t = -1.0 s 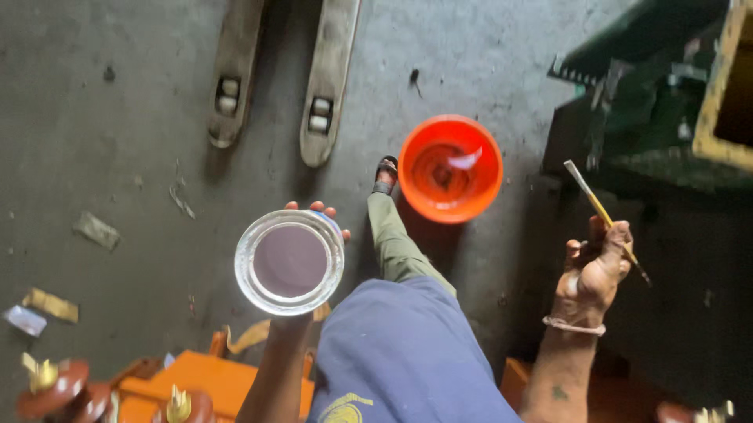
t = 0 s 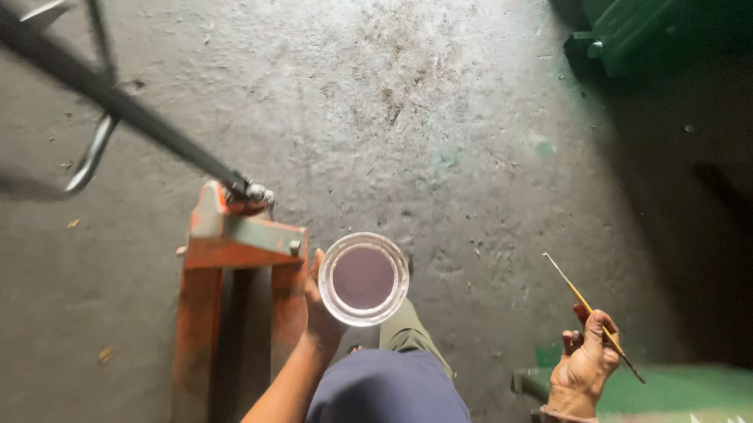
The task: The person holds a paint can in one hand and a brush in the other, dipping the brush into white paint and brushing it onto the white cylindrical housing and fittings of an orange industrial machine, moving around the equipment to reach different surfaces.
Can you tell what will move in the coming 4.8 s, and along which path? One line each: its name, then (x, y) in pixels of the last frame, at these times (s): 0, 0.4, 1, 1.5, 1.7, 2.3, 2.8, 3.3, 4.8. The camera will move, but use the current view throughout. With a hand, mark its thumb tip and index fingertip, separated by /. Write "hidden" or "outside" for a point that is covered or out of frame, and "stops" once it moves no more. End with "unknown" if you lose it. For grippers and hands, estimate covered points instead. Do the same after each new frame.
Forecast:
open metal paint can: (364, 278) (377, 94) outside outside outside outside outside outside outside
thin yellow-handled paintbrush: (593, 316) (564, 50) outside outside outside outside outside outside outside
left hand: (325, 258)/(353, 244) (353, 76)/(377, 72) outside outside outside outside outside outside outside
right hand: (602, 315)/(600, 314) (571, 46)/(569, 53) outside outside outside outside outside outside outside

